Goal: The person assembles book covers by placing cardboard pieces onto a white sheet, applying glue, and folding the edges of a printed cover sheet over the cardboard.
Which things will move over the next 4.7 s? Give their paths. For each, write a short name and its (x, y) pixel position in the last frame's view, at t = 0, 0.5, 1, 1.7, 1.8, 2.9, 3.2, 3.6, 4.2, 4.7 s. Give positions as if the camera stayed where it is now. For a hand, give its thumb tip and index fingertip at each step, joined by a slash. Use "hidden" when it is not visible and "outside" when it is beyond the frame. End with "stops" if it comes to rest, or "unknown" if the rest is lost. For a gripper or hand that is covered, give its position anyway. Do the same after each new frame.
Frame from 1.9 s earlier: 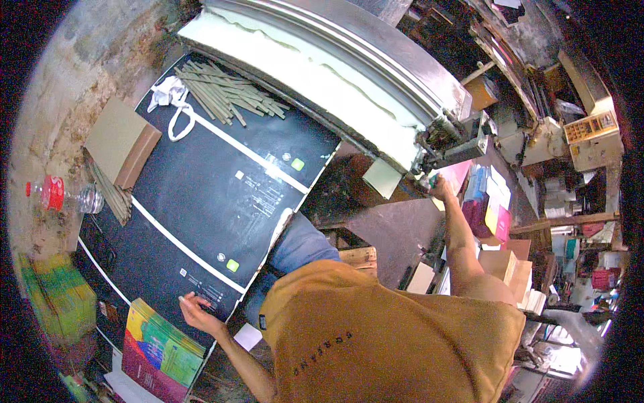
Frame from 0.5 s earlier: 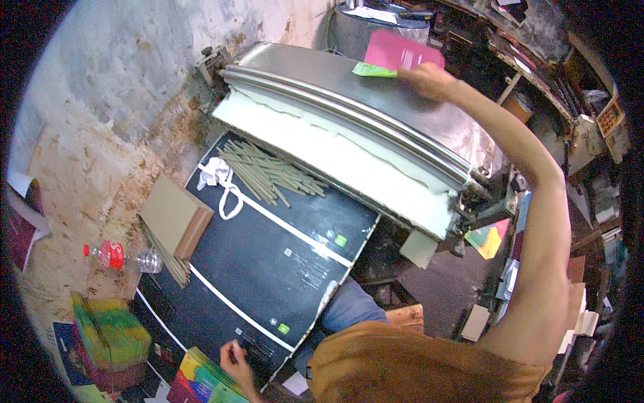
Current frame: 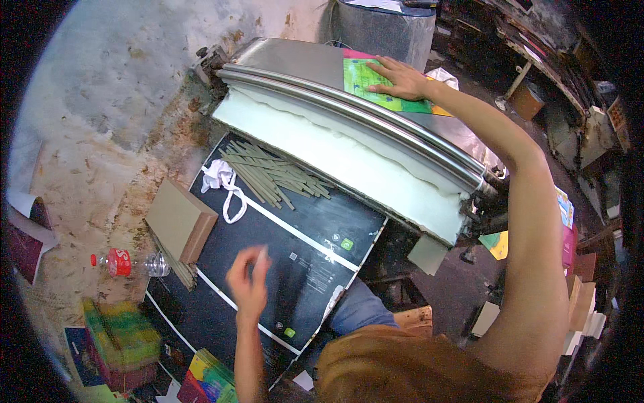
colorful printed cover sheet with white back: (387, 89) (390, 88) (379, 103) (217, 283) (199, 301) (248, 304) stops
grey-brown cardboard panel: (175, 217) (175, 217) (175, 217) (175, 217) (175, 217) (179, 207) (174, 215) (159, 267) (229, 307) (243, 313)
left hand: (264, 255)/(265, 251) (361, 128)/(360, 134) (348, 147)/(353, 159) (180, 338)/(176, 337) (178, 352)/(171, 351) (198, 228)/(190, 227) (186, 232)/(184, 231) (106, 269)/(107, 259) (238, 337)/(231, 333) (250, 338)/(244, 336)
right hand: (373, 90)/(371, 64) (380, 101)/(367, 79) (346, 59)/(342, 49) (207, 158)/(195, 158) (215, 166)/(202, 166) (382, 281)/(370, 269) (313, 276)/(294, 269) (237, 254)/(219, 219) (255, 301)/(253, 283) (266, 305)/(266, 288)

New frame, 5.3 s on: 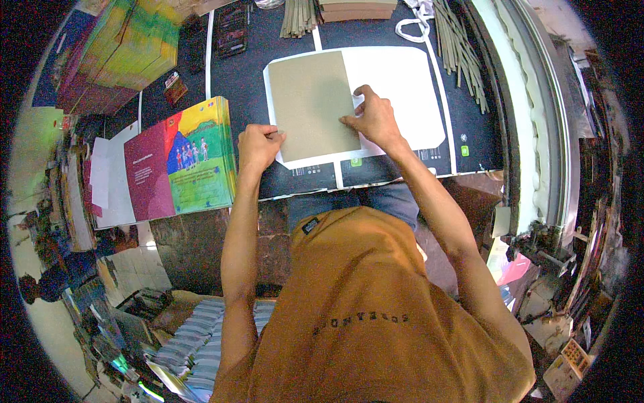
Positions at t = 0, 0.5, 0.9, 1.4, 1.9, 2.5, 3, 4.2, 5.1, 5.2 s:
left hand: (282, 134)/(274, 128) (280, 135)/(270, 129) (280, 136)/(269, 130) (337, 109)/(324, 88) (337, 112)/(326, 89) (310, 58)/(296, 50) (280, 28)/(281, 29) (325, 69)/(320, 63) (361, 105)/(353, 76) (361, 105)/(353, 77)
right hand: (345, 119)/(358, 96) (345, 120)/(355, 98) (345, 120)/(351, 99) (403, 141)/(414, 110) (403, 145)/(416, 113) (414, 149)/(434, 121) (439, 166)/(454, 151) (368, 119)/(368, 133) (376, 158)/(374, 169) (384, 163)/(382, 174)

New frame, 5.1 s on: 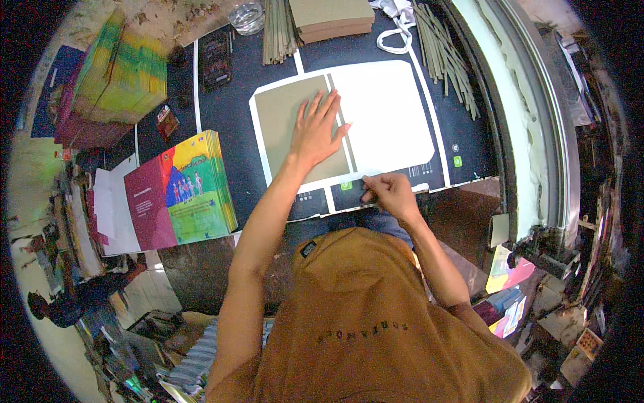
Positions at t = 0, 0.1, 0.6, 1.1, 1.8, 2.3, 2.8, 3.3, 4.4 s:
grey-brown cardboard panel: (330, 10) (330, 10) (330, 10) (330, 10) (330, 10) (330, 10) (330, 10) (335, 3) (437, 103)
left hand: (348, 126)/(338, 97) (348, 125)/(338, 98) (346, 125)/(336, 97) (347, 125)/(336, 96) (347, 125)/(336, 99) (354, 140)/(336, 97) (351, 142)/(336, 98) (324, 23)/outside (357, 150)/(342, 101)
right hand: (367, 178)/(366, 189) (375, 182)/(375, 193) (365, 191)/(362, 178) (360, 192)/(357, 172) (361, 191)/(358, 172) (371, 188)/(367, 171) (369, 192)/(363, 175) (431, 207)/(431, 192) (457, 115)/(470, 108)

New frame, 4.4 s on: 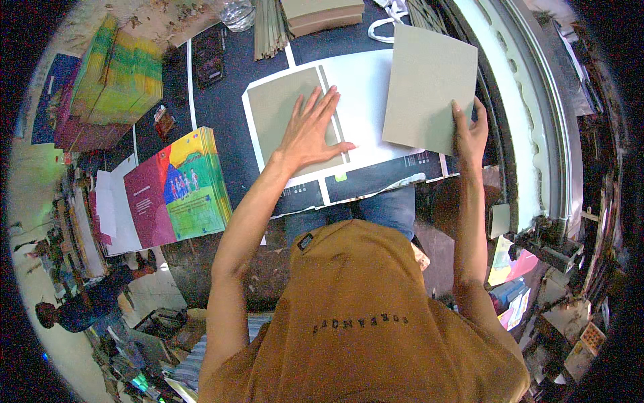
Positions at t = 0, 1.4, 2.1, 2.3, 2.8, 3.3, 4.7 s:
grey-brown cardboard panel: (430, 91) (373, 106) stops
left hand: (351, 141)/(334, 92) (354, 142)/(339, 105) (352, 142)/(338, 104) unknown
right hand: (453, 103)/(466, 95) (398, 108)/(416, 95) (351, 108)/(367, 78) (352, 108)/(367, 78) (354, 108)/(369, 77) (352, 106)/(367, 77) (339, 84)/(336, 65)

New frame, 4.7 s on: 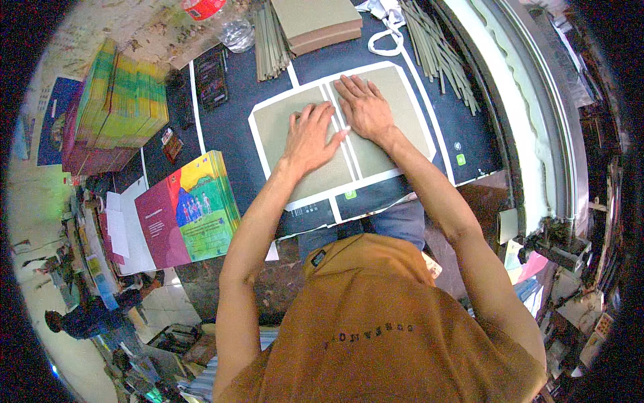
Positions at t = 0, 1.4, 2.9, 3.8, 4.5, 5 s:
left hand: (344, 135)/(329, 103) (347, 136)/(330, 101) (280, 117)/(273, 102) (315, 121)/(302, 106) (306, 119)/(288, 100) (291, 131)/(263, 115)
right hand: (343, 101)/(339, 82) (343, 104)/(337, 85) (371, 89)/(376, 73) (323, 112)/(331, 82) (367, 93)/(379, 73) (347, 98)/(370, 69)

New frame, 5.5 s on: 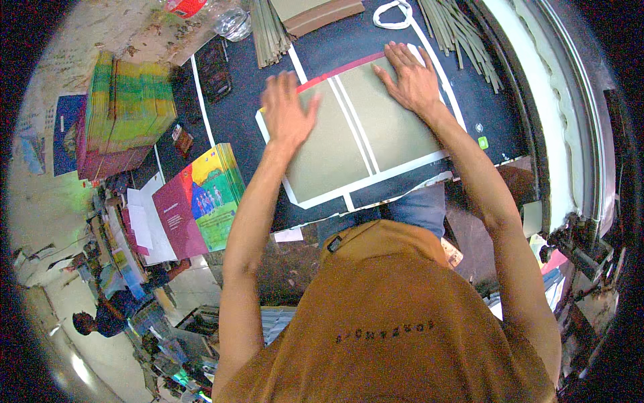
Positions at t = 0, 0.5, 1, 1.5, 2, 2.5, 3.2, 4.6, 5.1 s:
colorful printed cover sheet with white back: (354, 125) (362, 123) (364, 146) (356, 123) (355, 124) (356, 124) (358, 125) (361, 120) (377, 157)
grey-brown cardboard panel: (316, 139) (316, 139) (319, 160) (313, 136) (311, 134) (313, 130) (312, 132) (311, 131) (327, 142)
narrow cardboard spine strip: (354, 125) (354, 125) (363, 148) (355, 126) (354, 120) (353, 116) (354, 122) (355, 120) (376, 159)
grey-brown cardboard panel: (394, 111) (394, 111) (407, 135) (399, 115) (397, 112) (398, 113) (401, 115) (402, 111) (422, 179)
left hand: (322, 95)/(293, 76) (306, 119)/(276, 100) (367, 212)/(363, 182) (332, 185)/(328, 162) (402, 159)/(394, 129) (393, 141)/(390, 125) (346, 158)/(335, 137) (336, 158)/(317, 134) (312, 189)/(276, 184)
right hand: (383, 70)/(391, 47) (391, 68)/(397, 49) (412, 205)/(401, 167) (413, 167)/(411, 141) (439, 166)/(430, 145) (400, 130)/(401, 101) (367, 139)/(381, 102) (377, 88)/(380, 46) (381, 122)/(394, 78)

